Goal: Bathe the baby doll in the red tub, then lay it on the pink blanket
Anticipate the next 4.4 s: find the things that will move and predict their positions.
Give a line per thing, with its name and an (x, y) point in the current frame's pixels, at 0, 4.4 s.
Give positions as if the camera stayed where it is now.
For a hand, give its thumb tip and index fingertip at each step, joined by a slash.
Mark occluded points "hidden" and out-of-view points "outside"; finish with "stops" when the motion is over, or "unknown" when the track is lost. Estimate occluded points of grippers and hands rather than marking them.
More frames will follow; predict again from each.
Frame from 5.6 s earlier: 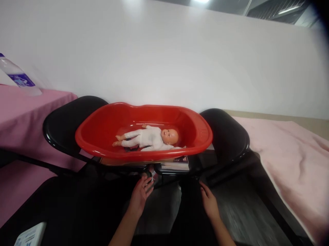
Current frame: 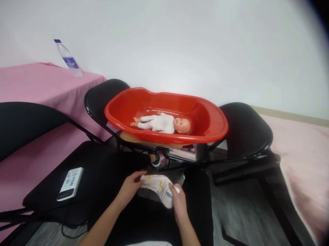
white patterned washcloth: (157, 188) (199, 110)
left hand: (144, 181)/(146, 172) (183, 121)/(184, 117)
right hand: (170, 184)/(173, 192) (203, 108)/(201, 109)

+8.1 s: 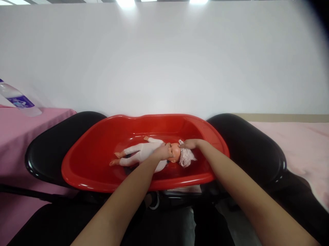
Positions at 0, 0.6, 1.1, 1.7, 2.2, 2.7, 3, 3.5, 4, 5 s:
white patterned washcloth: (187, 156) (184, 160) (187, 156) (180, 142) (186, 150) (186, 152) (185, 155) (185, 157) (188, 157) (188, 153)
right hand: (177, 148)/(184, 151) (180, 158)/(185, 157) (185, 153)/(191, 158) (180, 143)/(182, 147) (178, 145)/(184, 148) (177, 148)/(182, 150) (176, 150)/(182, 152) (179, 154)/(183, 155) (185, 156)/(187, 156) (185, 152)/(191, 157)

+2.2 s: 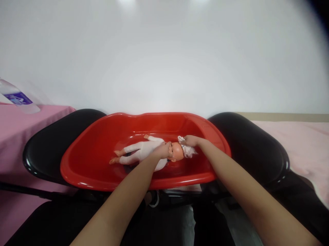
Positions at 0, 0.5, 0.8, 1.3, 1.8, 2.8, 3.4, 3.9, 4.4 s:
white patterned washcloth: (187, 148) (187, 151) (186, 153) (186, 156) (188, 156) (189, 152) stops
right hand: (179, 143)/(184, 146) (177, 147)/(183, 149) (177, 149)/(182, 151) (180, 153)/(184, 153) (185, 155)/(188, 155) (186, 151)/(191, 155) (184, 149)/(190, 154) stops

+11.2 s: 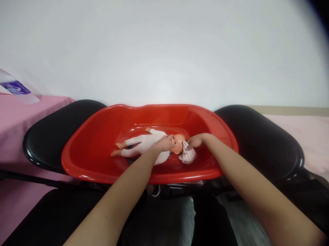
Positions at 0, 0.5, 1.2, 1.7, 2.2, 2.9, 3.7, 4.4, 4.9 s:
white patterned washcloth: (188, 153) (188, 153) (187, 153) (187, 153) (187, 153) (187, 154) (187, 154) (187, 153) (179, 148)
right hand: (187, 154)/(188, 152) (186, 153)/(188, 152) (186, 153)/(188, 152) (186, 153)/(189, 153) (187, 153)/(189, 153) (186, 154)/(189, 153) (186, 154)/(188, 153) (185, 154)/(188, 152) (180, 145)/(179, 148)

